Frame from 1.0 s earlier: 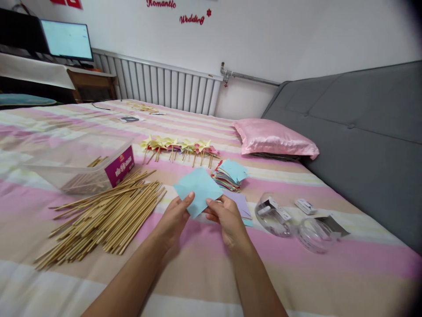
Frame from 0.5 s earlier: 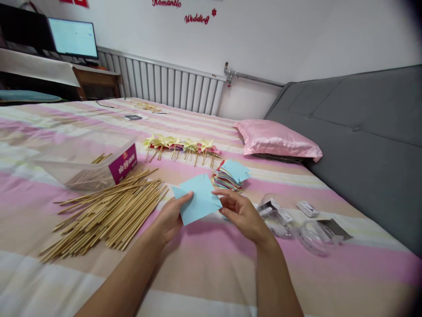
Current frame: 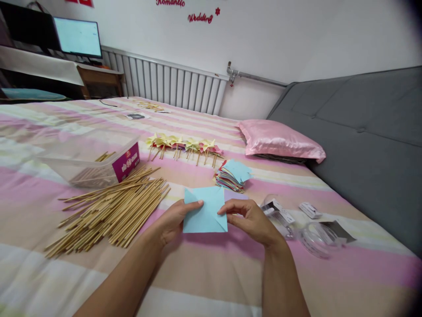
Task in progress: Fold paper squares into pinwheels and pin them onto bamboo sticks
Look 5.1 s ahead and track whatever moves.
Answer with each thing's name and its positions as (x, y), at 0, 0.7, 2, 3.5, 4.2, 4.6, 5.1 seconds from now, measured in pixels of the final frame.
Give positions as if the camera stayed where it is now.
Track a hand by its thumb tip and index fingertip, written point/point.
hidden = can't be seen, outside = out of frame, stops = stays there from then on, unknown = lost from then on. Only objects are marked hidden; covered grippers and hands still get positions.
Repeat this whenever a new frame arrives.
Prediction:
light blue paper square: (205, 210) (206, 214) (207, 214) (210, 213) (201, 204) (200, 201) (198, 201)
left hand: (206, 201)/(209, 201) (210, 208)/(213, 208) (213, 212)/(214, 209) (212, 205)/(209, 208) (203, 198)/(201, 199) (198, 195)/(197, 195) (203, 197)/(199, 200)
right hand: (224, 217)/(217, 215) (214, 214)/(218, 219) (213, 212)/(219, 218) (214, 204)/(219, 184) (224, 194)/(228, 179) (212, 216)/(205, 208) (205, 209)/(206, 212)

